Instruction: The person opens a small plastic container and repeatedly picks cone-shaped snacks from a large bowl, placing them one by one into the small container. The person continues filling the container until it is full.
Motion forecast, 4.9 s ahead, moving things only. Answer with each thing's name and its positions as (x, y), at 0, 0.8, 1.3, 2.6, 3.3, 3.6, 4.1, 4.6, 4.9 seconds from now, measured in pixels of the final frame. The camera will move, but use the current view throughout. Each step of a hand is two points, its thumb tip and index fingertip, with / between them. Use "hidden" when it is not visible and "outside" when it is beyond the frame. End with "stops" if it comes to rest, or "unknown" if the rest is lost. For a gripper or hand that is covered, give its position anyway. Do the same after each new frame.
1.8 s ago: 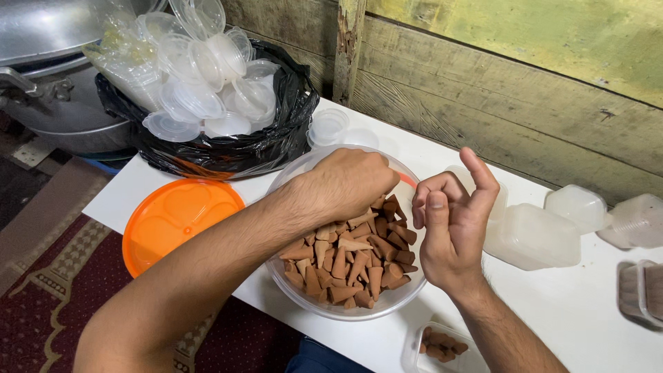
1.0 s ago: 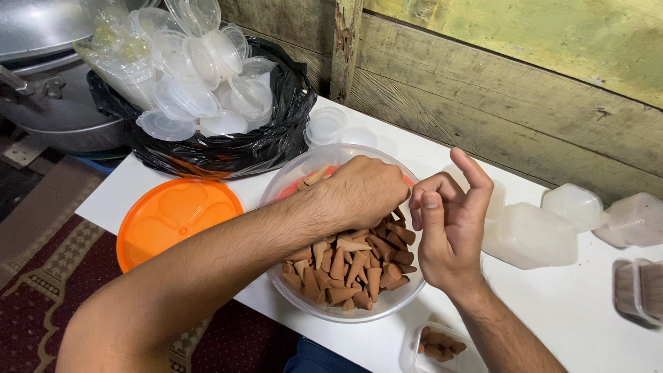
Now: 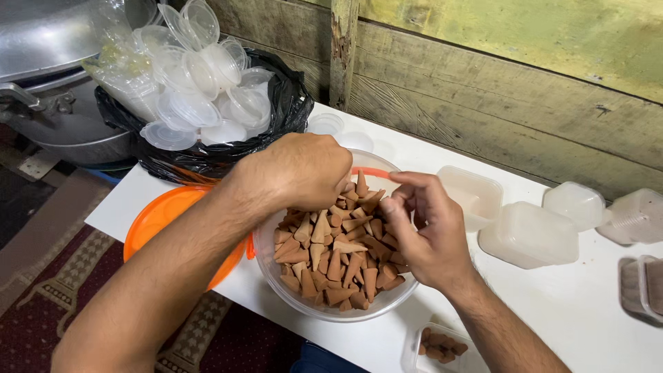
brown cone-shaped piece: hidden hidden hidden outside outside (466, 355) hidden hidden hidden
left hand: (346, 178)/(327, 184) (365, 226)/(364, 219) (370, 225)/(368, 215) outside (436, 342)/(443, 324) outside/(434, 300) outside/(446, 319) outside/(448, 318) outside/(448, 317)
right hand: (386, 202)/(392, 174) (411, 194)/(415, 159) (422, 194)/(434, 154) outside outside (487, 371)/(479, 368) (471, 366)/(467, 361) (464, 365)/(465, 360) (470, 367)/(468, 362)

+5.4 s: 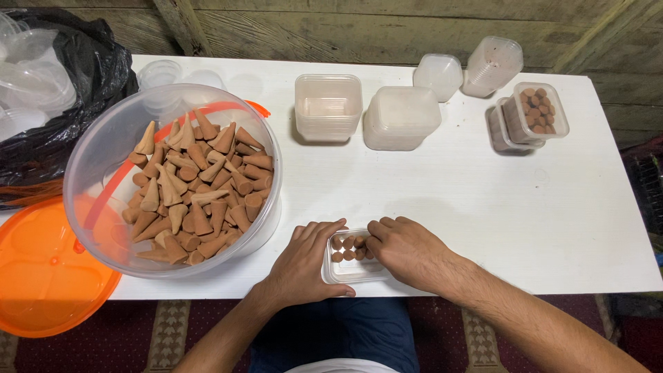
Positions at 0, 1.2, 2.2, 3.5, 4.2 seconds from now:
left hand: (351, 292)/(344, 220) (345, 314)/(337, 222) (138, 160)/(149, 145) (196, 153)/(190, 135) (180, 142)/(170, 133)
right hand: (383, 250)/(377, 246) (379, 242)/(380, 229) (196, 107)/(165, 97) (223, 92)/(194, 63) (210, 149)/(205, 125)

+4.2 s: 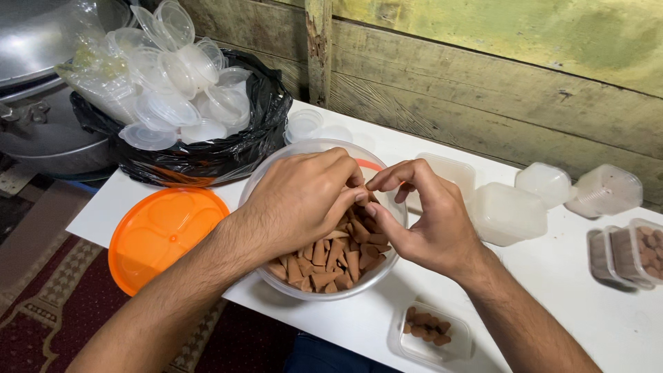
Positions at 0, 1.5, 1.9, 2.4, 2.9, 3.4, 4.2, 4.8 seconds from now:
brown cone-shaped piece: (365, 197) (447, 337) (447, 329) (415, 327) hidden hidden hidden hidden
left hand: (356, 193)/(349, 184) (442, 344)/(440, 329) (433, 352)/(435, 303) (404, 360)/(420, 294) (401, 348)/(417, 288) (402, 347)/(416, 285) (400, 350)/(416, 285) (408, 354)/(413, 285)
right hand: (372, 205)/(384, 188) (463, 341)/(457, 334) (465, 335)/(462, 332) (426, 344)/(424, 343) (415, 336)/(413, 339) (414, 335)/(413, 339) (413, 338)/(413, 338) (416, 342)/(409, 340)

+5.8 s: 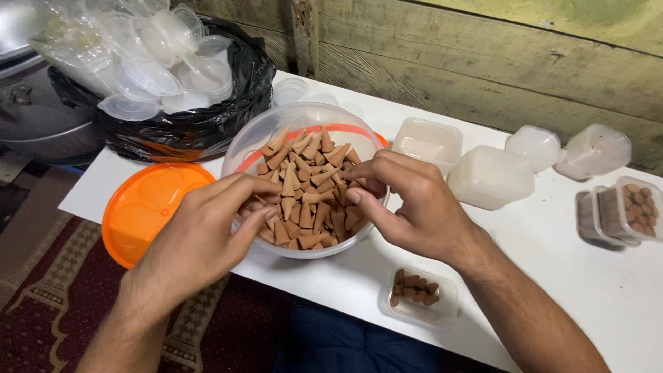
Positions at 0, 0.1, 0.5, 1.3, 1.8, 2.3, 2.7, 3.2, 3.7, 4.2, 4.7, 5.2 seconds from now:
left hand: (273, 211)/(279, 195) (252, 195)/(264, 186) (268, 196)/(273, 163) (295, 161)/(298, 146) (262, 178)/(276, 163) (273, 203)/(275, 173) (259, 194)/(269, 192) (262, 187)/(268, 179) (254, 175)/(272, 157) (251, 172)/(269, 156) (261, 176)/(301, 136) (298, 176)/(315, 160)
right hand: (353, 190)/(351, 184) (337, 178)/(332, 171) (325, 165)/(315, 155) (326, 164)/(319, 148) (324, 165)/(318, 151) (326, 174)/(322, 161) (325, 175)/(323, 160) (325, 174)/(323, 161) (326, 176)/(324, 162) (333, 168)/(328, 144) stops

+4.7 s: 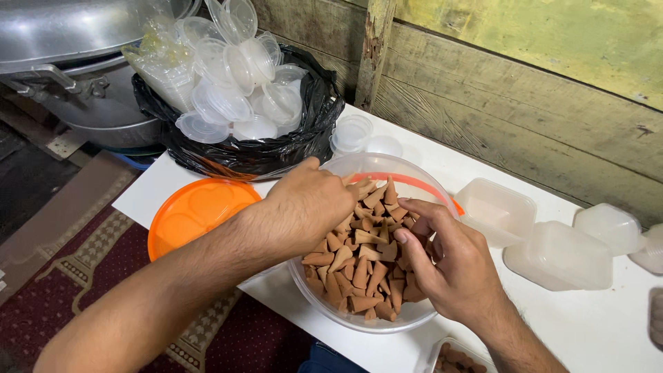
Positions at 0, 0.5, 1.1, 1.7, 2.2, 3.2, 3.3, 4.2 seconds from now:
brown cone-shaped piece: hidden hidden hidden (382, 239) (386, 248) outside outside hidden
left hand: (319, 219)/(365, 183) (353, 221)/(372, 207) (366, 213)/(361, 201) (367, 244)/(365, 223) (364, 261)/(375, 224) outside outside/(485, 366) outside/(462, 335)
right hand: (404, 235)/(401, 208) (402, 235)/(399, 208) (402, 235)/(399, 208) (390, 245)/(403, 219) (392, 257)/(399, 226) outside outside outside

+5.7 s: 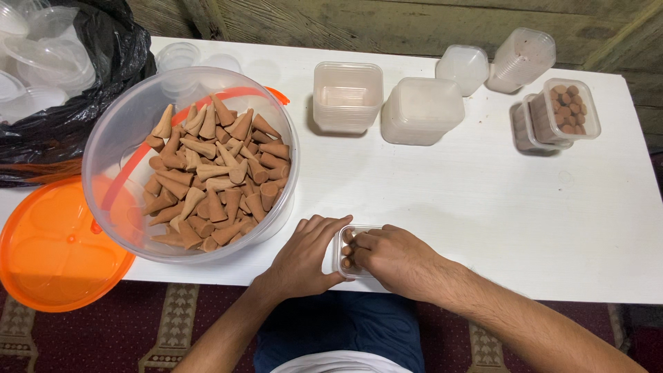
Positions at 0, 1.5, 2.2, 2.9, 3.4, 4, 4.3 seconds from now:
left hand: (345, 272)/(353, 217) (292, 327)/(296, 292) (58, 133)/(87, 120) (138, 127)/(133, 122) (177, 135)/(187, 129) (161, 129)/(174, 118) (168, 136)/(182, 121)
right hand: (364, 263)/(363, 263) (339, 219)/(335, 204) (210, 96)/(180, 74) (212, 120)/(192, 92) (213, 121)/(189, 92) (210, 123)/(183, 90) (214, 123)/(193, 95)

